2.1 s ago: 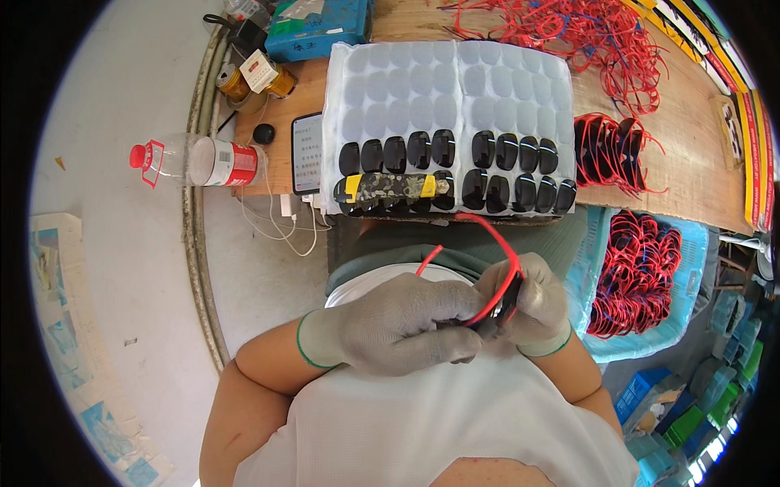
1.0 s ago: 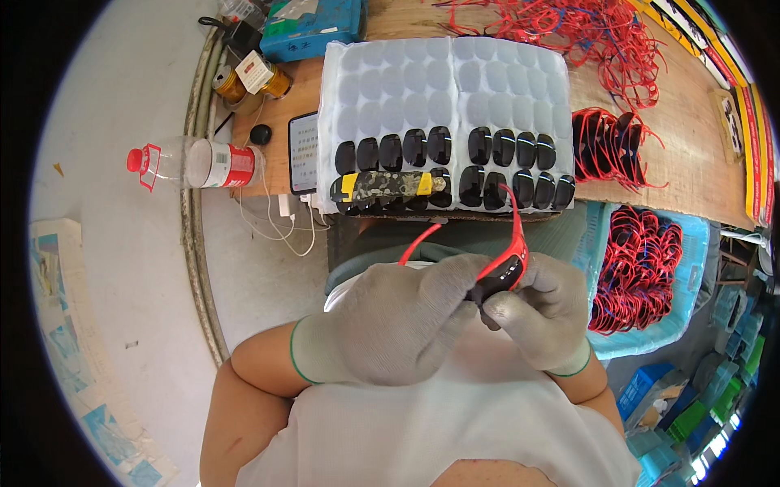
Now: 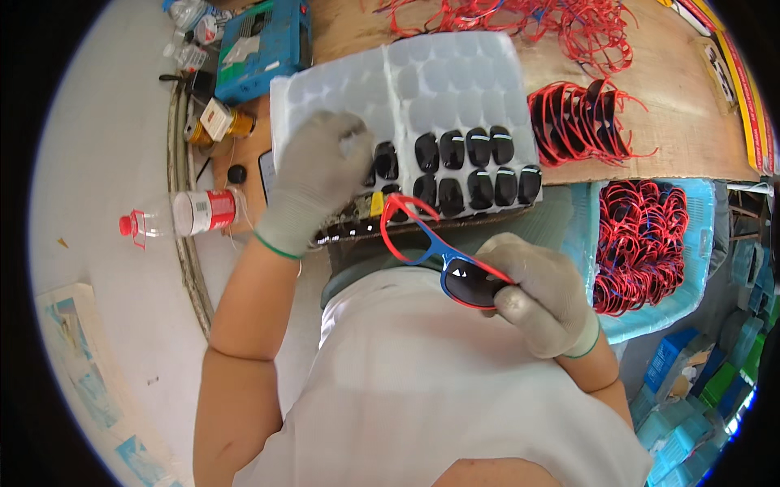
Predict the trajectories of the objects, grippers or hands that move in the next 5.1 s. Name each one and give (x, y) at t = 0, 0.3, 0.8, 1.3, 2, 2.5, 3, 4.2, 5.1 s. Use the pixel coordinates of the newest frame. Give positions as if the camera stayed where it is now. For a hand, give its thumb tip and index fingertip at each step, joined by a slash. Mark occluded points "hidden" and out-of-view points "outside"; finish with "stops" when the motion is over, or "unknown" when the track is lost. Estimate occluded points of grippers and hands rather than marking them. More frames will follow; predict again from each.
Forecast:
red and blue sunglasses frame: (439, 248) (440, 238) (442, 290) (476, 255) (412, 252) (441, 238) (431, 273) (449, 260) (482, 218)
dark sunglass lens: (386, 159) (385, 152) (369, 146) (442, 250) (395, 264) (429, 252) (411, 276) (436, 273) (478, 220)
left hand: (374, 140)/(354, 127) (399, 164)/(370, 145) (385, 153)/(367, 146) (426, 255)/(420, 229) (367, 244)/(381, 249) (410, 235)/(418, 245) (394, 258)/(404, 259) (408, 297)/(426, 282) (456, 227)/(460, 210)
right hand: (496, 300)/(487, 294) (487, 295)/(471, 273) (450, 310)/(436, 265) (448, 281)/(443, 235) (418, 286)/(422, 297) (447, 268)/(461, 278) (436, 289)/(433, 283) (434, 308)/(440, 308) (484, 242)/(492, 231)

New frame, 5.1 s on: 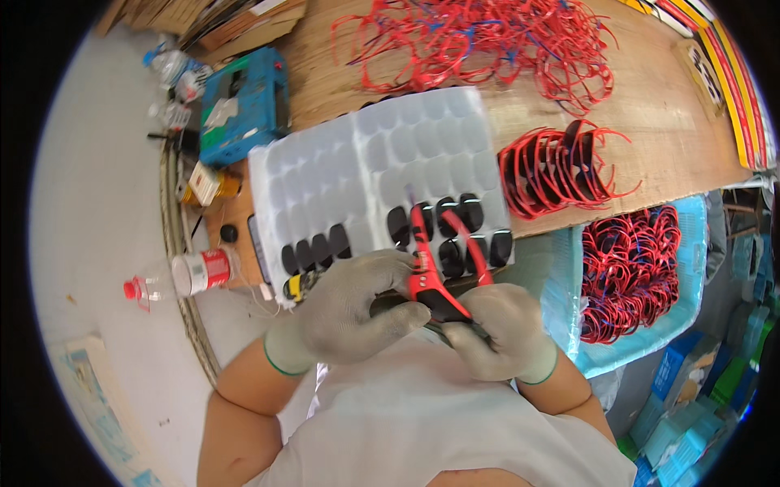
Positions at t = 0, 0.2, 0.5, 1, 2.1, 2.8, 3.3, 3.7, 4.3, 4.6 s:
red and blue sunglasses frame: (446, 298) (593, 198) (601, 163) stops
red and blue sunglasses frame: hidden hidden (374, 72) (268, 160) (263, 339) (377, 394) (364, 379) (393, 397) (387, 381) (383, 393)
dark sunglass lens: (439, 306) (591, 210) hidden hidden hidden hidden hidden hidden hidden hidden
dark sunglass lens: (470, 212) (470, 212) (470, 212) (470, 212) (541, 259) (393, 393) (379, 378) (399, 399) (392, 384) (392, 394)
left hand: (416, 318)/(421, 298) (368, 74)/(381, 57) (363, 77)/(368, 68) (252, 174)/(272, 157) (281, 347)/(233, 285) (379, 411)/(388, 397) (363, 399)/(375, 381) (373, 397)/(373, 400) (374, 403)/(378, 377) (375, 396)/(379, 381)
right hand: (445, 325)/(453, 314) (585, 230)/(585, 228) (610, 167)/(609, 163) (629, 174)/(635, 163) (548, 254)/(543, 233) (401, 399)/(395, 374) (396, 371)/(392, 381) (406, 381)/(403, 382) (395, 392)/(392, 390) (393, 398)/(403, 356)

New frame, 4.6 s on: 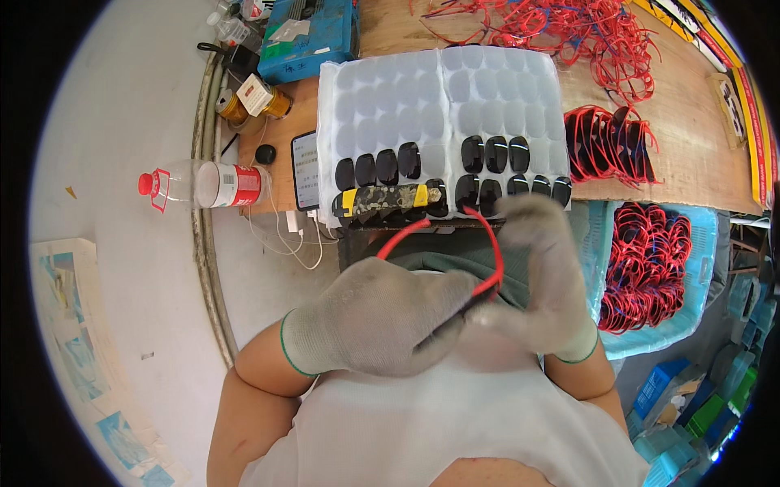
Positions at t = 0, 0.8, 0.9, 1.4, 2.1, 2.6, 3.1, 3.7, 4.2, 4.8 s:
red and blue sunglasses frame: (463, 304) (523, 261) (519, 244) (498, 235) (492, 244) (514, 242) (506, 248) (668, 133) (653, 150) (653, 150)
red and blue sunglasses frame: hidden hidden hidden hidden hidden hidden hidden (473, 48) (366, 77) (366, 156)
dark sunglass lens: (409, 159) (425, 153) (463, 216) (482, 233) (482, 249) (497, 238) (507, 258) (667, 130) hidden hidden
left hand: (451, 310)/(463, 288) (428, 155)/(415, 149) (451, 199)/(446, 192) (463, 215)/(468, 224) (470, 224)/(467, 231) (477, 260)/(486, 254) (498, 268)/(522, 228) (463, 48)/(454, 46) (346, 35)/(362, 35) (375, 169)/(364, 91)
right hand: (481, 305)/(500, 254) (509, 281)/(506, 240) (507, 267)/(505, 226) (496, 260)/(482, 262) (489, 269)/(491, 269) (498, 269)/(499, 271) (503, 282)/(511, 269) (664, 142)/(663, 143) (666, 152)/(672, 150) (518, 157)/(526, 146)

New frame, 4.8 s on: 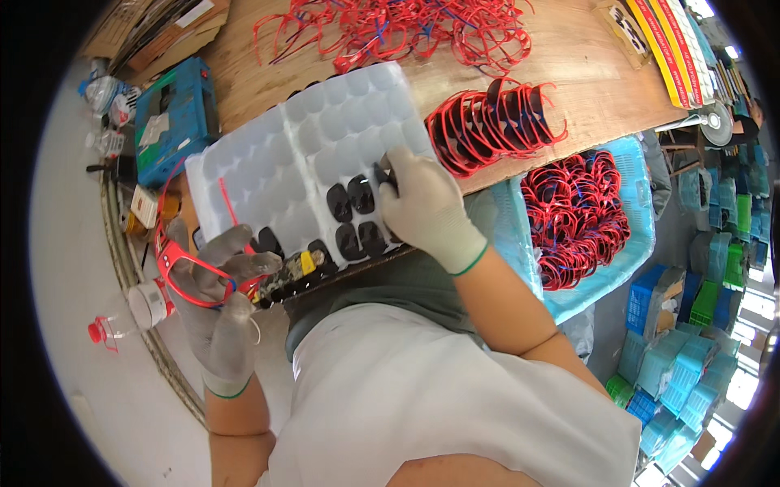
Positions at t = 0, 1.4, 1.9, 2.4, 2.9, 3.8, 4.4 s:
red and blue sunglasses frame: (224, 287) (351, 365) (337, 339) (345, 344) (395, 283) (369, 302) (365, 304)
dark sunglass lens: (386, 174) (358, 370) (345, 347) (348, 349) (377, 326) hidden hidden
dark sunglass lens: (269, 241) (269, 241) (269, 241) (269, 241) (272, 240) (353, 303) (360, 311)
left hand: (234, 298)/(202, 223) (341, 375)/(337, 370) (340, 373)/(336, 337) (340, 370)/(332, 348) (278, 246)/(258, 240) (323, 298)/(336, 291) (338, 289)/(348, 305)
right hand: (387, 189)/(392, 173) (365, 345)/(359, 351) (358, 359)/(349, 351) (343, 346)/(347, 321) (394, 333)/(355, 283) (377, 329)/(362, 323) (378, 325)/(377, 328)

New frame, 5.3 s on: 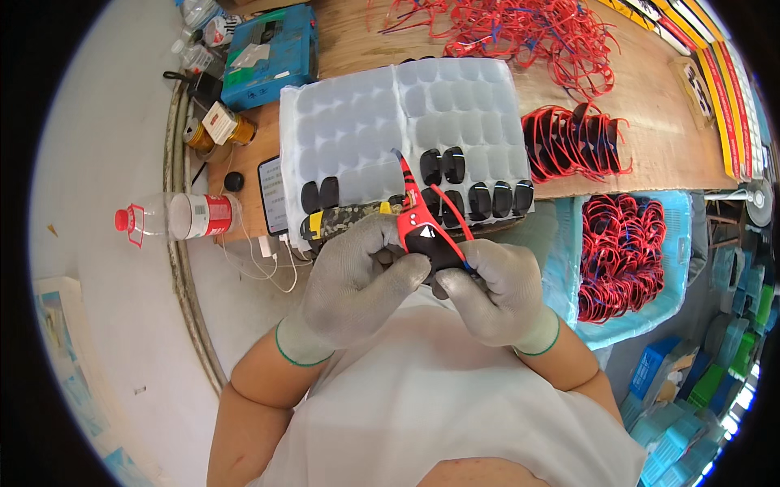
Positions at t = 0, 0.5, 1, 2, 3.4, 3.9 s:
red and blue sunglasses frame: (451, 246) (499, 230) (622, 143) hidden (627, 144) (627, 144)
dark sunglass lens: (433, 247) (482, 223) (616, 135) hidden hidden hidden
tangled pile of red frames: (518, 30) (518, 30) (518, 30) (504, 27) (465, 18) (458, 18)
left hand: (419, 260)/(432, 246) (463, 236)/(462, 249) (441, 154)/(442, 149) outside outside/(376, 13) outside
right hand: (441, 277)/(443, 276) (485, 257)/(486, 254) (619, 145)/(618, 144) (517, 47)/(536, 16) (570, 137)/(573, 113) (572, 141)/(575, 118)

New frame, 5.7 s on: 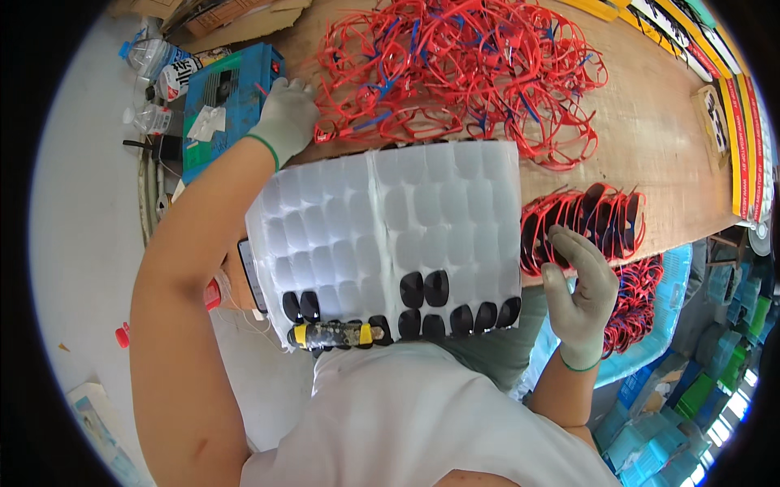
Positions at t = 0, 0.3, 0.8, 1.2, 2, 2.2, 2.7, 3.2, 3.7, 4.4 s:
red and blue sunglasses frame: (314, 122) (313, 85) (232, 356) (347, 432) (381, 455) (382, 462) (361, 454) (380, 421) (374, 419) (367, 442)
dark sunglass lens: (436, 287) (436, 287) (438, 286) (449, 297) (435, 375) (431, 395) (420, 443) (408, 433) (382, 437) (378, 443)
left hand: (296, 119)/(301, 116) (283, 76)/(287, 75) (210, 340)/(199, 305) (340, 422)/(314, 404) (364, 418)/(373, 408) (348, 441)/(362, 450) (374, 468)/(382, 451) (370, 427)/(378, 413) (374, 426)/(375, 412) (368, 453)/(375, 441)
right hand: (549, 267)/(561, 239) (516, 289)/(526, 261) (438, 292)/(453, 274) (447, 301)/(450, 282) outside (447, 478)/(443, 476) (438, 437)/(422, 427) (402, 438)/(396, 420) (399, 435)/(397, 432) (391, 440)/(385, 435)

